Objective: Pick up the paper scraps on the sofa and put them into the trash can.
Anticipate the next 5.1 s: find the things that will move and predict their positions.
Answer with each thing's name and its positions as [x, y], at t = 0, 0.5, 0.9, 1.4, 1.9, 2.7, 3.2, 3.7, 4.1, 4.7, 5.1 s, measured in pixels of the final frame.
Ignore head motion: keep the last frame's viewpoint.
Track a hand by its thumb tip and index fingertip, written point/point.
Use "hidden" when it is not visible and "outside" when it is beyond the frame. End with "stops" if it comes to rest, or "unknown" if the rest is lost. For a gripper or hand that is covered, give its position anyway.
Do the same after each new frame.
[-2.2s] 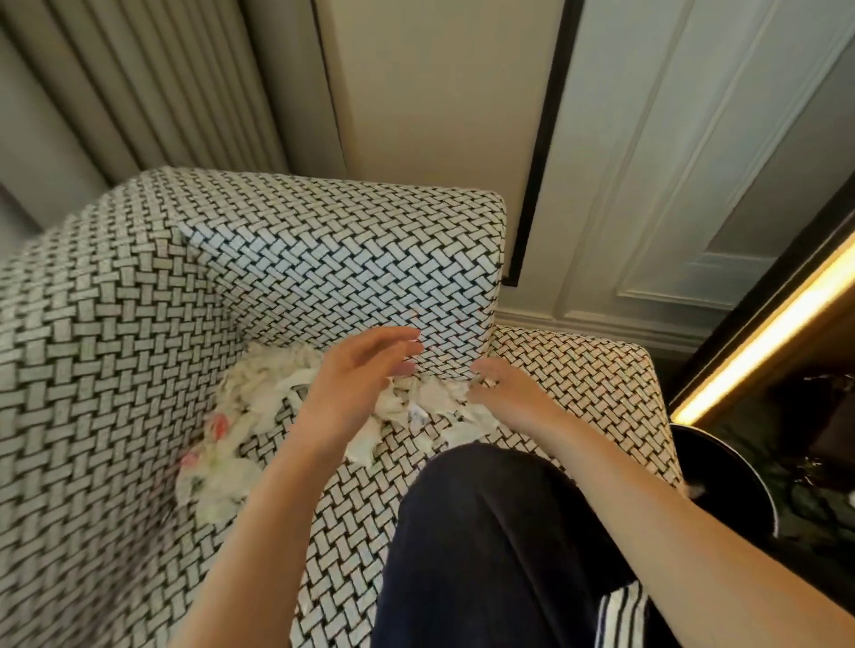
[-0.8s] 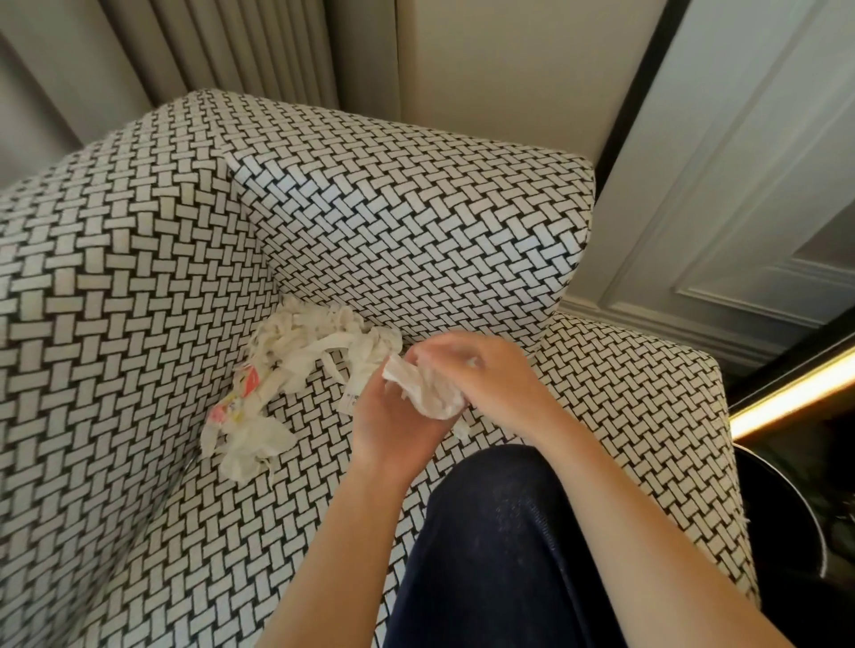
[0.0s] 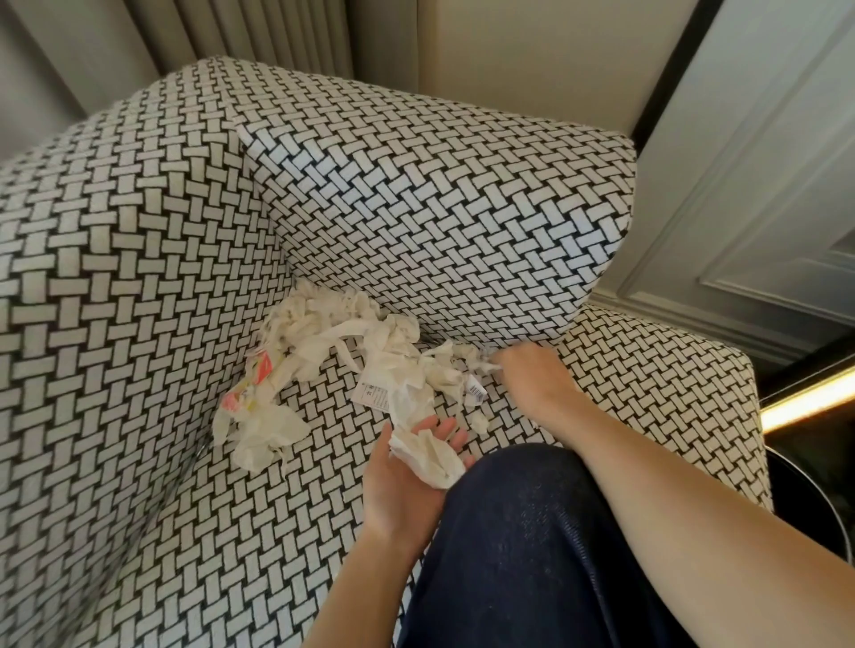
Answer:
folded white tissue wad: [427, 456] [430, 458] [429, 454] [428, 454] [423, 448] [631, 383] [770, 470] hidden hidden hidden hidden
crumpled white tissue: [486, 365] [487, 361] [491, 364] [496, 368] [530, 357] [687, 417] [843, 500] [839, 507] hidden hidden hidden
left hand: [395, 424]/[443, 417] [404, 429]/[441, 415] [403, 423]/[443, 411] [402, 426]/[440, 412] [392, 410]/[440, 403] [625, 335]/[651, 322] [790, 434]/[749, 430] outside/[813, 417] outside/[815, 417] [755, 336]/[758, 347] [616, 314]/[624, 319]
right hand: [494, 363]/[486, 351] [507, 360]/[484, 335] [475, 354]/[447, 330] [509, 367]/[487, 340] [534, 358]/[532, 329] [690, 402]/[701, 386] outside/[838, 475] outside outside [705, 455]/[698, 419] [605, 458]/[569, 406]

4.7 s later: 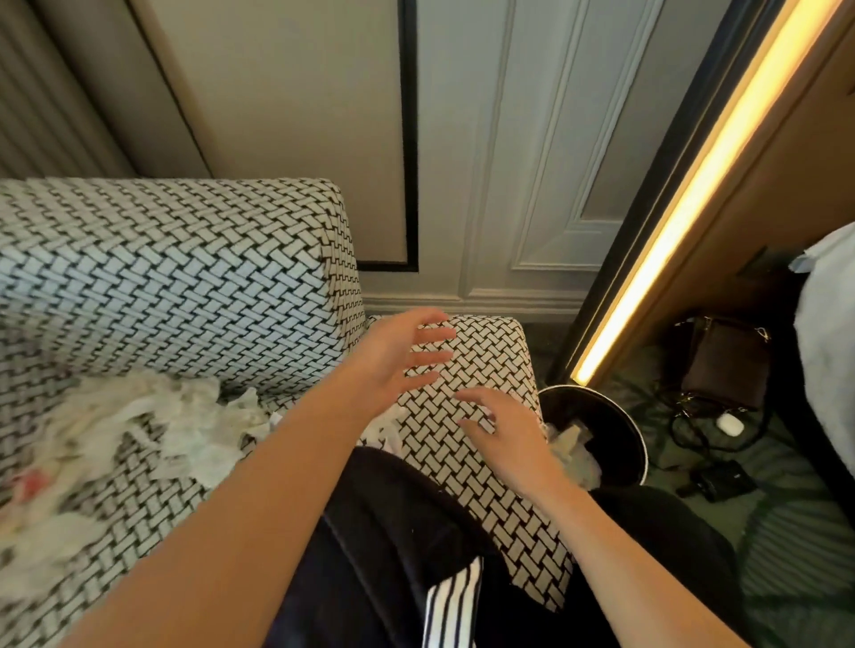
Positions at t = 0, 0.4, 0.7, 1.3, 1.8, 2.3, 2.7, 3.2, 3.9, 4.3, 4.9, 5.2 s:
torn white tissue scraps: [387, 429] [387, 429] [371, 409] [317, 413] [280, 438] [267, 436] [248, 404] [303, 379] [563, 397] [638, 416] [626, 422] [620, 417]
ragged white tissue: [210, 452] [210, 452] [210, 452] [210, 452] [210, 452] [210, 452] [212, 439] [183, 427] [484, 371] [564, 376] hidden hidden
left hand: [434, 311]/[451, 317] [318, 325]/[340, 327] [256, 353]/[283, 353] [209, 424]/[231, 421] [158, 474]/[178, 466] [195, 487]/[191, 465] [227, 459]/[154, 447] [173, 439]/[179, 434] [463, 362]/[467, 375] [553, 357]/[559, 364] [566, 375]/[571, 359] [551, 368]/[561, 360]
right hand: [458, 412]/[450, 385] [405, 443]/[362, 410] [372, 448]/[361, 424] [316, 419]/[298, 385] [288, 440]/[284, 419] [274, 425]/[267, 424] [246, 405]/[249, 390] [304, 376]/[300, 367] [561, 398]/[551, 388] [636, 418]/[635, 417] [624, 418]/[613, 421] [620, 415]/[607, 416]

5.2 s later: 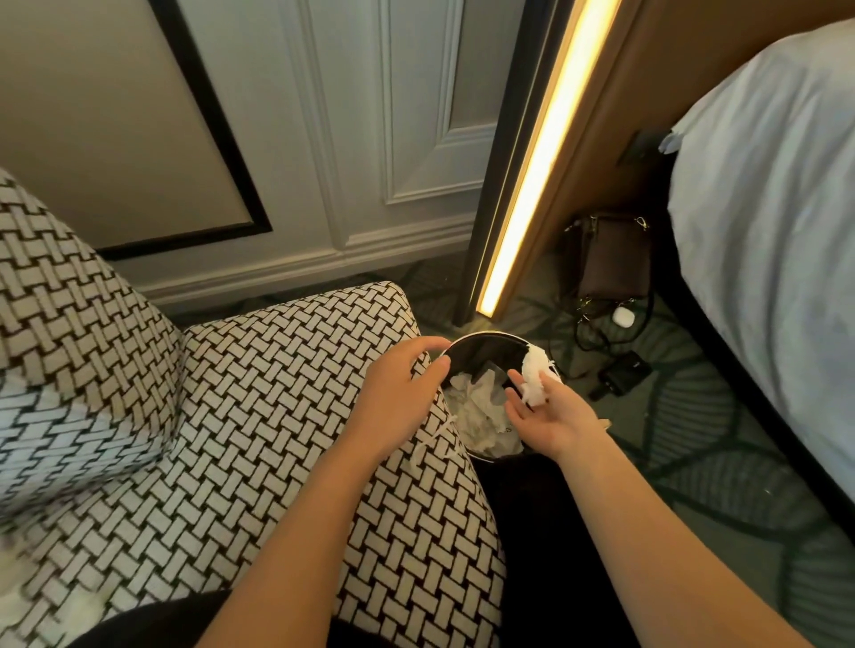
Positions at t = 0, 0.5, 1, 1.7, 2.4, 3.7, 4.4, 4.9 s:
thin white paper shred: hidden [429, 442] [427, 443] [488, 376] hidden hidden hidden hidden
left hand: [444, 354]/[455, 336] [432, 360]/[441, 340] [426, 381]/[434, 357] [428, 391]/[438, 367] [479, 435]/[473, 431] [462, 383]/[457, 339] [458, 380]/[467, 345] [357, 363]/[382, 340]
right hand: [534, 373]/[520, 372] [551, 348]/[520, 358] [410, 449]/[438, 405] [500, 377]/[499, 376] [506, 352]/[509, 344] [519, 364]/[510, 362] [550, 355]/[521, 371] [444, 365]/[431, 352]

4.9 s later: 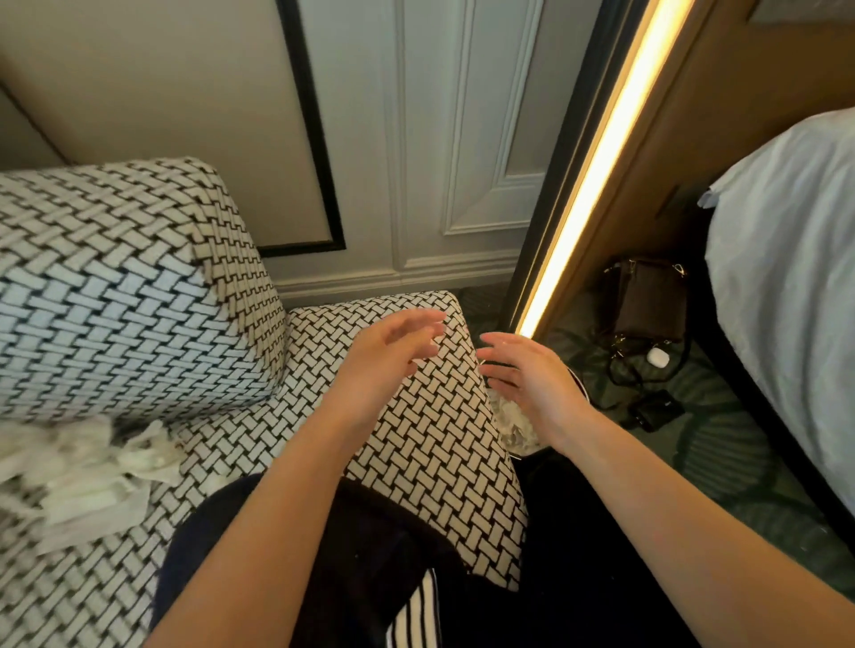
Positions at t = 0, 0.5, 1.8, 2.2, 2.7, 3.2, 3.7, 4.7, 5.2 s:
white tissue wad with a tail: [151, 454] [151, 454] [144, 443] [163, 424] [160, 412] [221, 389] [435, 328] [520, 385] hidden
flat white tissue piece: [83, 486] [83, 486] [64, 518] [108, 516] [106, 538] [23, 531] [225, 349] [474, 347] [490, 360]
printed paper receipt: [94, 524] [94, 524] [94, 524] [119, 545] [128, 551] [69, 515] [277, 338] [519, 345] [540, 360]
left hand: [433, 322]/[451, 309] [6, 432]/[42, 401] [35, 526]/[33, 475] [103, 514]/[91, 489] [107, 545]/[90, 542] [23, 517]/[7, 520] [223, 357]/[210, 365] [471, 353]/[463, 351] [487, 361]/[480, 359]
right hand: [488, 344]/[478, 335] [170, 366]/[130, 360] [136, 426]/[141, 441] [159, 415]/[171, 407] [151, 390]/[164, 391] [224, 395]/[216, 371] [439, 328]/[442, 307] [547, 349]/[548, 349] [546, 368]/[543, 360]

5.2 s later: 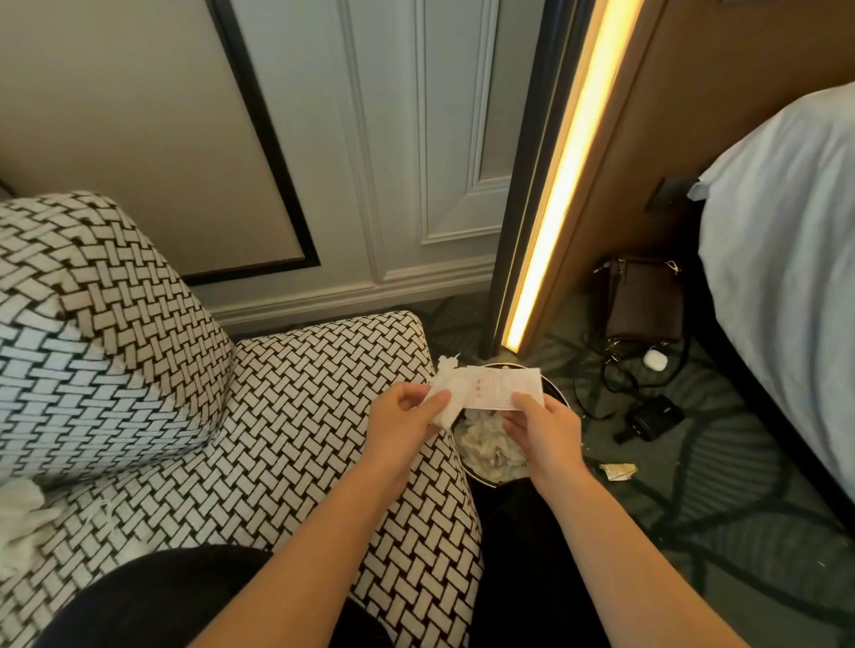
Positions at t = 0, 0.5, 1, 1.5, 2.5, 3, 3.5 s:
flat white tissue piece: [448, 391] [489, 398] hidden hidden hidden hidden hidden
printed paper receipt: [502, 389] [550, 392] hidden hidden hidden hidden hidden
long white tissue strip: [20, 521] [20, 521] [20, 521] [20, 521] [20, 521] [20, 521] outside
left hand: [443, 393]/[437, 390] [454, 375]/[454, 368] [436, 379]/[450, 375] [408, 380]/[425, 377] outside outside outside
right hand: [515, 395]/[512, 385] [552, 408]/[554, 408] [537, 395]/[537, 401] [535, 379]/[525, 393] outside outside outside

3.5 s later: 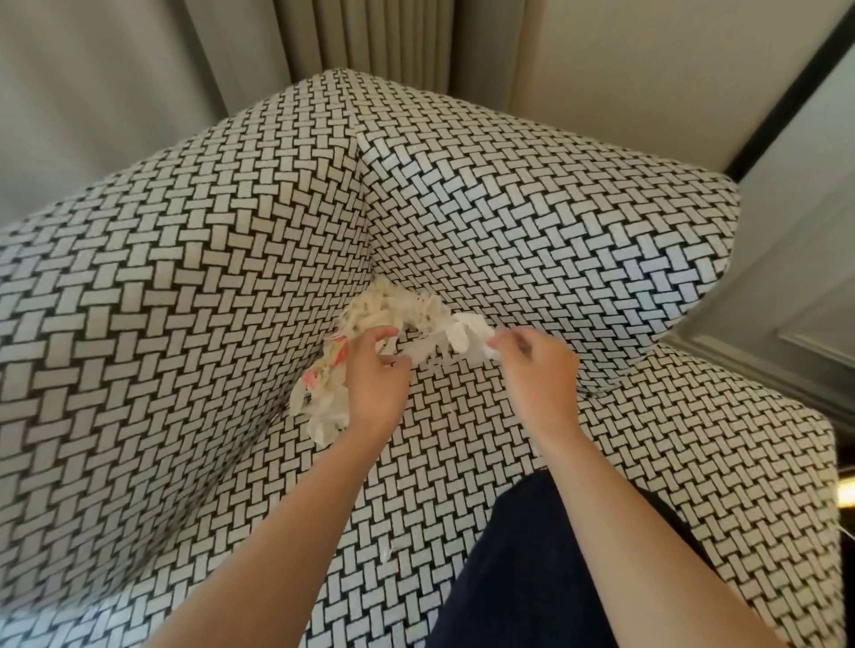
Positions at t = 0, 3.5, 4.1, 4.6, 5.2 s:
long white tissue strip: [454, 338] outside hidden hidden hidden
left hand: [401, 352]/[397, 323] outside outside outside [503, 359]/[532, 362]
right hand: [498, 325]/[485, 335] outside outside outside [530, 383]/[524, 364]

